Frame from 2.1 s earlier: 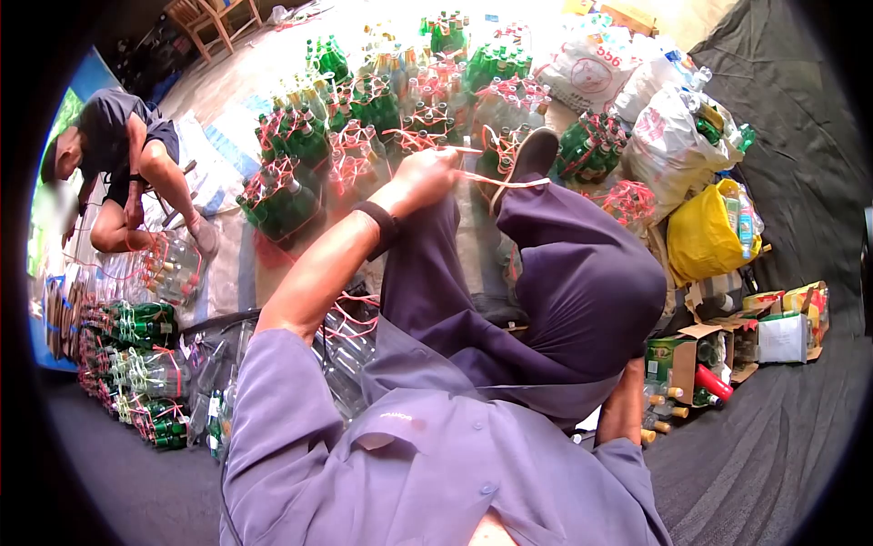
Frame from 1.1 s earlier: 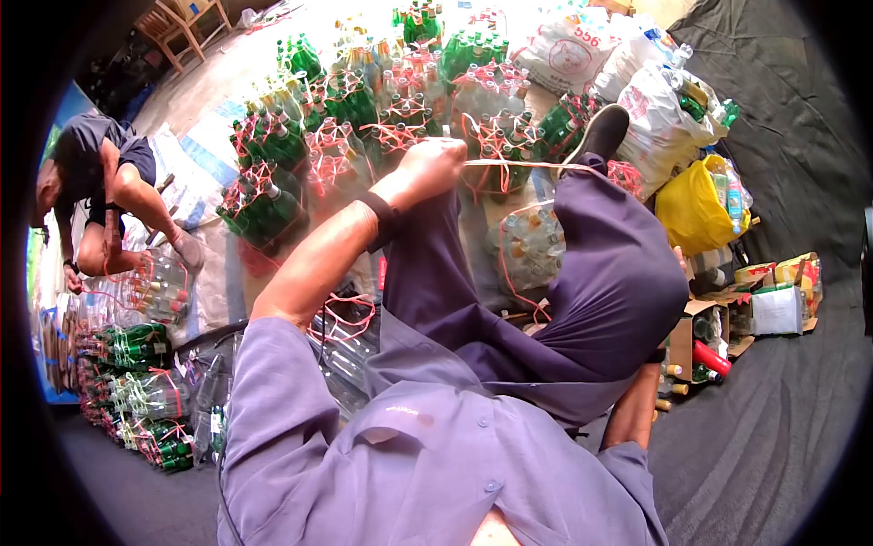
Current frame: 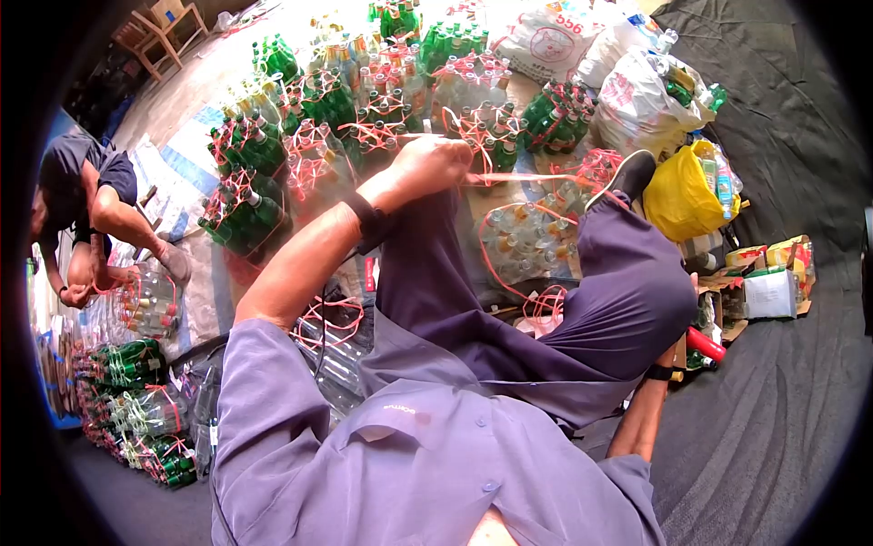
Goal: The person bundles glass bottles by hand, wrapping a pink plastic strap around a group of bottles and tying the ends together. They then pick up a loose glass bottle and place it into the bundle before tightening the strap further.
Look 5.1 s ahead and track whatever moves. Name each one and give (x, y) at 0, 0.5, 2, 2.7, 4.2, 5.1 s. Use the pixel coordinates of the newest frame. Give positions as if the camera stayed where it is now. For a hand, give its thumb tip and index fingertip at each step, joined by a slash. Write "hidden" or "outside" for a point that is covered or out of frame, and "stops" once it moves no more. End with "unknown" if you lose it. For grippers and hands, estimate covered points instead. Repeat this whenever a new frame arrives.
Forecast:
pink plastic strap: (525, 177) (515, 208) (531, 170) (525, 200) (549, 192) (541, 193)
left hand: (463, 163)/(463, 157) (463, 174)/(457, 164) (549, 155)/(544, 156) (516, 202)/(497, 210) (501, 195)/(491, 201) (532, 189)/(534, 187)
right hand: (681, 291)/(689, 271) (675, 298)/(689, 280) (634, 276)/(618, 274) (587, 226)/(577, 237) (597, 180)/(594, 191) (553, 189)/(552, 200)

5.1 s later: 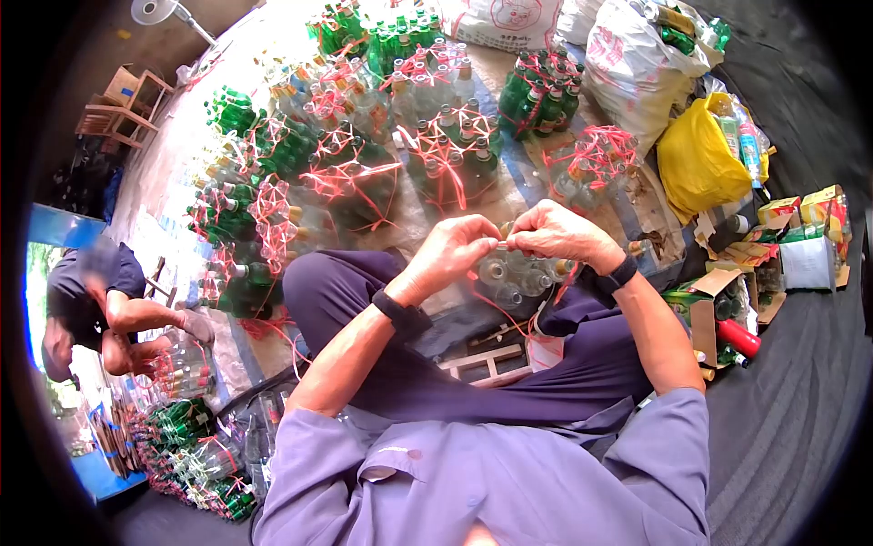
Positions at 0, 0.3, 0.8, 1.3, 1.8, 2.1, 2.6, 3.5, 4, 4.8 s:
pink plastic strap: (501, 243) (485, 206) (492, 207) (500, 224) (556, 218) (548, 223) (539, 228) (585, 176) (550, 197) (524, 213)
left hand: (490, 240)/(494, 234) (422, 197)/(426, 195) (440, 219)/(433, 195) (480, 232)/(482, 241) (489, 230)/(489, 236) (476, 224)/(476, 231) (471, 222)/(468, 228) (539, 191)/(537, 198) (509, 205)/(507, 211) (481, 215)/(482, 217)
right hand: (514, 237)/(517, 248) (550, 218)/(558, 228) (550, 205)/(556, 214) (529, 213)/(530, 216) (628, 202)/(629, 208) (629, 217)/(630, 226) (615, 230)/(613, 227) (628, 189)/(620, 200) (594, 204)/(597, 212) (573, 213)/(575, 219)

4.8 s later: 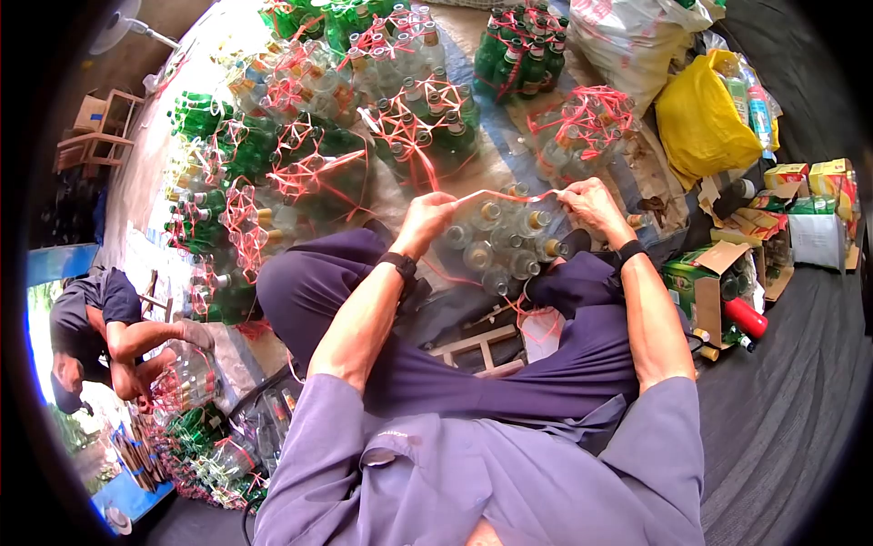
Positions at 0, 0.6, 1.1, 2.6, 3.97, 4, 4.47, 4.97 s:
pink plastic strap: (505, 195) (509, 182) (504, 182) (480, 209) (472, 208) stops
left hand: (456, 201)/(457, 202) (453, 200)/(456, 200) (456, 198)/(459, 199) (444, 255)/(447, 257) (466, 277)/(464, 280) (464, 277)/(463, 280) (479, 283)/(477, 282) (469, 280)/(471, 283)
right hand: (561, 193)/(565, 198) (566, 183)/(563, 187) (560, 195)/(556, 203) (554, 236)/(555, 240) (547, 254)/(549, 256) (548, 256)/(549, 257) (557, 257)/(550, 263) (520, 286)/(519, 292)

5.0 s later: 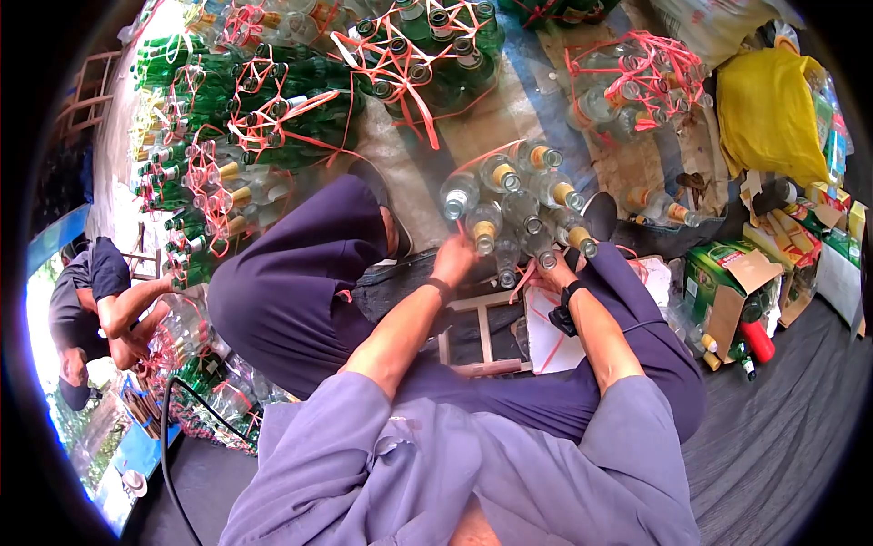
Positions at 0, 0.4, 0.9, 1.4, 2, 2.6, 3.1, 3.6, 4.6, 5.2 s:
pink plastic strap: (480, 156) (481, 274) (487, 293) (489, 285) (477, 292) (491, 292) (491, 274) (486, 275) (485, 260) (488, 264)
left hand: (472, 245)/(473, 246) (467, 249)/(466, 252) (472, 246)/(459, 244) (469, 232)/(475, 234) (477, 259)/(478, 260) (487, 266)/(484, 266) (489, 260)/(484, 270) (474, 269)/(471, 270) (476, 255)/(474, 253) (477, 251)/(477, 247)
right hand: (530, 253)/(529, 259) (522, 268)/(515, 275) (511, 310)/(512, 316) (521, 322)/(520, 327) (486, 275)/(488, 280) (488, 263)/(488, 264) (496, 263)/(492, 269) (503, 259)/(504, 264) (502, 249)/(495, 255) (500, 252)/(491, 257)

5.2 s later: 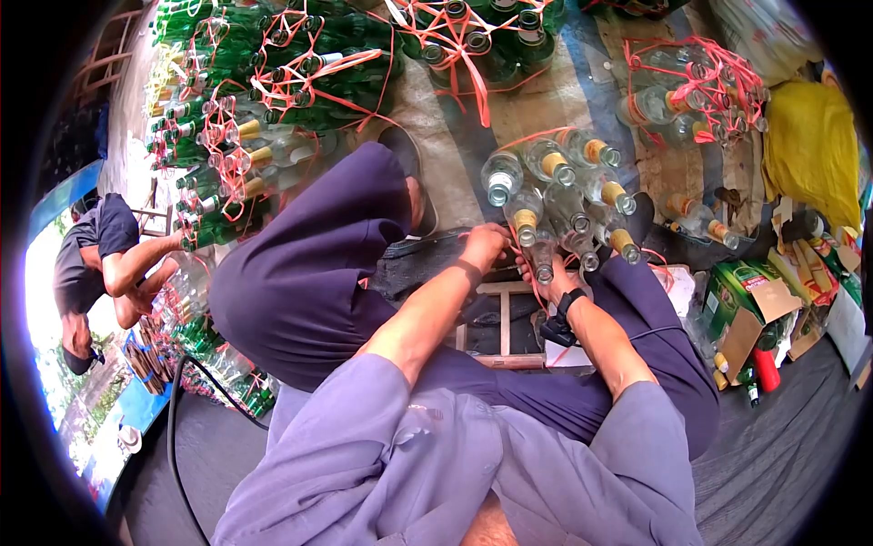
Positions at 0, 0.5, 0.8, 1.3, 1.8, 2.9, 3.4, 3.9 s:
pink plastic strap: (518, 251) (504, 234) (494, 228) (484, 197) (481, 174) (481, 161) stops
left hand: (509, 237)/(510, 232) (502, 225)/(503, 222) (491, 216)/(492, 212) (482, 196)/(487, 189) (471, 167)/(473, 159) (471, 170)/(478, 165) stops
right hand: (532, 240)/(522, 245) (508, 241)/(499, 245) (499, 233)/(491, 236) (488, 206)/(477, 213) (481, 184)/(473, 187) (472, 182)/(466, 182) (475, 182)/(471, 184) (479, 180)/(473, 186)

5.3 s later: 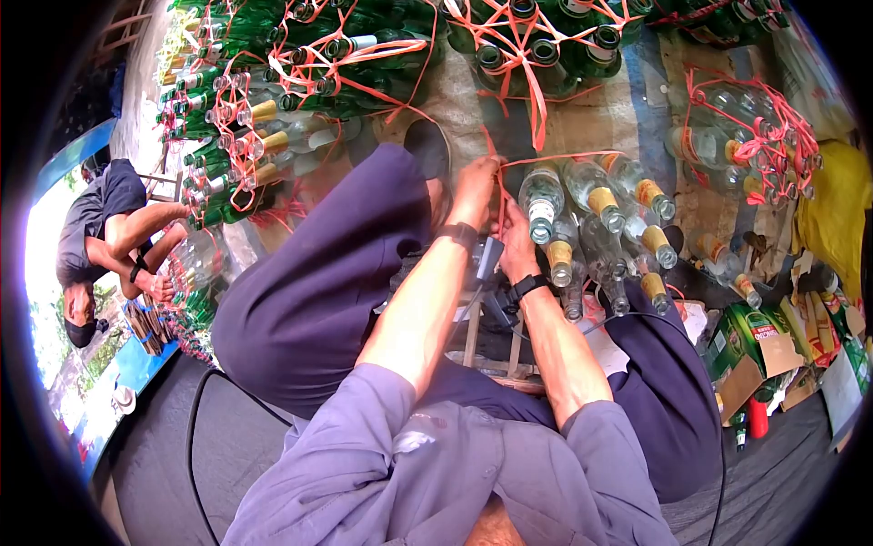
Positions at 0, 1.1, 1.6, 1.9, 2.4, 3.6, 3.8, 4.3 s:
pink plastic strap: (507, 165) (515, 165) (518, 172) (516, 171) (521, 163) (516, 235) (511, 231) (516, 187)
left hand: (495, 157)/(504, 159) (485, 142)/(495, 147) (499, 122)/(503, 127) (493, 120)/(500, 125) (513, 126)/(521, 132) (528, 185)/(524, 192) (525, 190)/(523, 199) (526, 191)/(530, 190)
right hand: (512, 200)/(498, 202) (511, 204)/(496, 215) (529, 235)/(520, 246) (537, 253)/(532, 254) (538, 251)/(536, 249) (499, 250)/(493, 255) (498, 266)/(493, 273) (501, 229)/(497, 227)

